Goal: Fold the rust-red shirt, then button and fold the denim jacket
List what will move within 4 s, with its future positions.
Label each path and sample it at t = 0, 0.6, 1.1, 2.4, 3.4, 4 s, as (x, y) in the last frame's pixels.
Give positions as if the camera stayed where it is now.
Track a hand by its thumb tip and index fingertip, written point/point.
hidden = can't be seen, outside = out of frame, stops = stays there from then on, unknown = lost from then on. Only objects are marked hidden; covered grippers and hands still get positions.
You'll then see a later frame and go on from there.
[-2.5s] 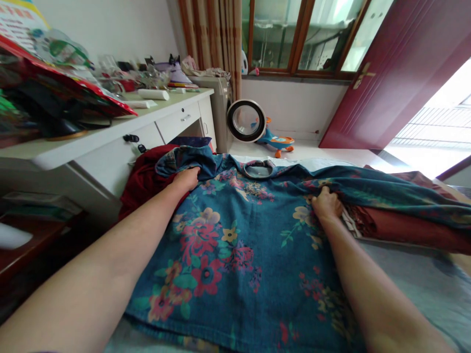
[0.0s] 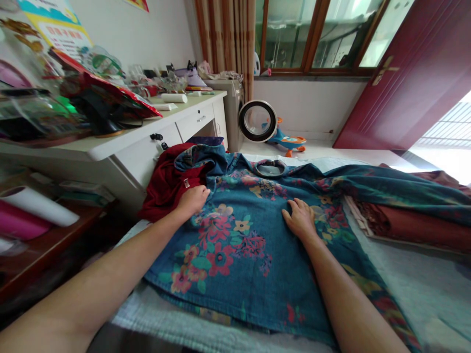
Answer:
left hand: (210, 193)/(207, 197) (200, 193)/(203, 190) (202, 185)/(207, 180) (204, 175)/(202, 176) (197, 214)/(198, 196) (201, 228)/(212, 217)
right hand: (284, 209)/(288, 202) (284, 209)/(288, 202) (288, 210)/(288, 209) (289, 209)/(288, 210) (288, 210)/(287, 206) (279, 251)/(275, 236)

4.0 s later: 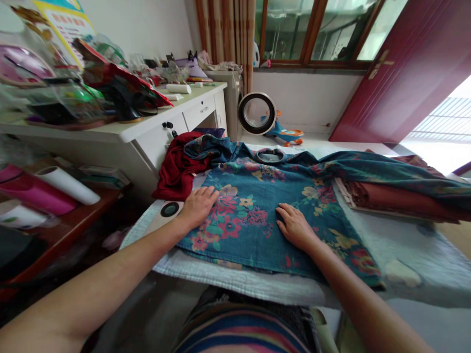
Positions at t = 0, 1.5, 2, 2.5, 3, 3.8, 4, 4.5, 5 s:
left hand: (212, 203)/(221, 195) (275, 278)/(278, 272) (277, 270)/(287, 267) (283, 272)/(289, 271) (287, 274)/(289, 274) (271, 271)/(283, 268) (266, 270)/(273, 271) (281, 270)/(281, 263) (259, 246)/(265, 236)
right hand: (278, 221)/(275, 210) (312, 263)/(310, 270) (362, 263)/(371, 261) (377, 268)/(379, 278) (374, 261)/(377, 272) (352, 229)/(359, 236) (351, 228)/(355, 231) (320, 232)/(320, 220) (315, 234)/(323, 221)

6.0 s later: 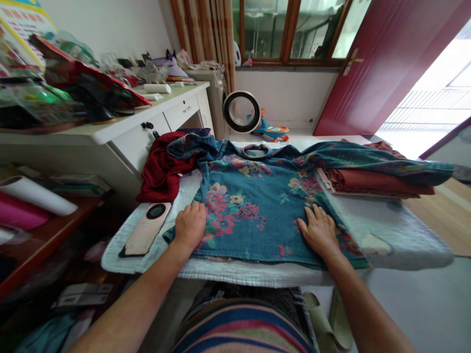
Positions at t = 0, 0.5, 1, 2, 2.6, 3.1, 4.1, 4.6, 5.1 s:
left hand: (201, 213)/(202, 214) (181, 201)/(182, 189) (230, 222)/(229, 207) (263, 245)/(267, 224) (259, 247)/(262, 223) (257, 245)/(259, 223) (266, 266)/(265, 242) (256, 251)/(262, 247) (210, 243)/(217, 242)
right hand: (301, 219)/(307, 208) (304, 217)/(308, 209) (324, 202)/(329, 204) (320, 197)/(317, 195) (303, 229)/(309, 215) (351, 242)/(352, 241) (359, 225)/(361, 214) (362, 221)/(365, 215) unknown

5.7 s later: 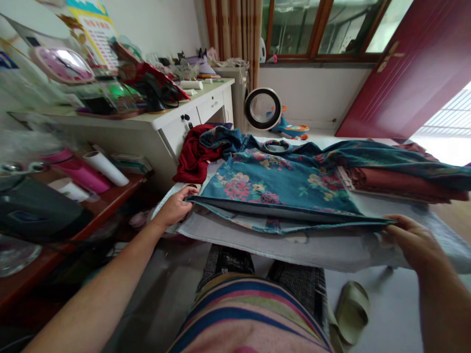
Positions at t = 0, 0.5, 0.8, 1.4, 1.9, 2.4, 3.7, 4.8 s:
left hand: (194, 203)/(199, 193) (201, 189)/(198, 182) (200, 190)/(197, 182) (200, 211)/(200, 209) (193, 208)/(196, 206) (189, 211)/(193, 211) (283, 224)/(280, 222) (293, 202)/(293, 190)
right hand: (381, 227)/(381, 221) (373, 218)/(375, 214) (374, 219)/(375, 215) (382, 225)/(377, 222) (381, 236)/(389, 230) (388, 253)/(375, 249) (309, 198)/(315, 187) (356, 198)/(354, 200)

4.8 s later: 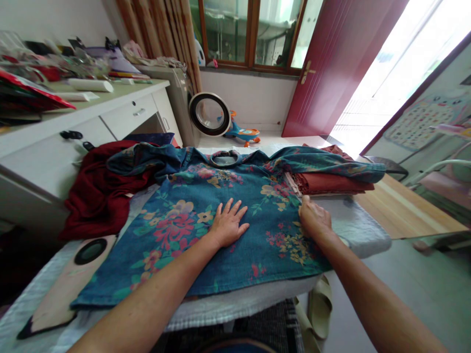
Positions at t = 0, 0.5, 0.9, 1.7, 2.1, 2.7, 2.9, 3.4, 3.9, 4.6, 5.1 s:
teal floral denim jacket: (224, 218) (227, 218) (225, 218) (226, 219) (229, 219) (228, 216) (227, 215) (228, 215) (226, 212) (225, 211) (224, 205)
left hand: (248, 225)/(247, 209) (253, 214)/(250, 201) (252, 217)/(250, 202) (248, 207)/(240, 196) (229, 174)/(227, 174) (235, 177)/(229, 169) (234, 176)/(229, 169) (235, 176)/(228, 168) (213, 162)/(211, 158) (208, 160)/(213, 155) (204, 142)/(205, 146)
right hand: (304, 206)/(303, 207) (264, 202)/(270, 190) (269, 199)/(277, 190) (242, 180)/(247, 173) (245, 179)/(251, 173) (250, 172)/(253, 171) (248, 159)/(245, 158) (247, 160)/(246, 159) (248, 156)/(246, 152) (246, 157)/(243, 155) (243, 154)/(240, 146)

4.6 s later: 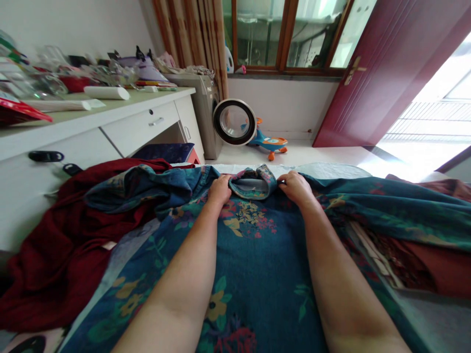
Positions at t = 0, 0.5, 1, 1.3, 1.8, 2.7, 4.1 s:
left hand: (228, 185)/(234, 178) (224, 163)/(225, 167) (231, 173)/(232, 172) (231, 171)/(229, 171) (243, 188)/(240, 176) (262, 200)/(256, 186) (278, 215)/(274, 197)
right hand: (281, 185)/(276, 181) (279, 183)/(274, 170) unknown

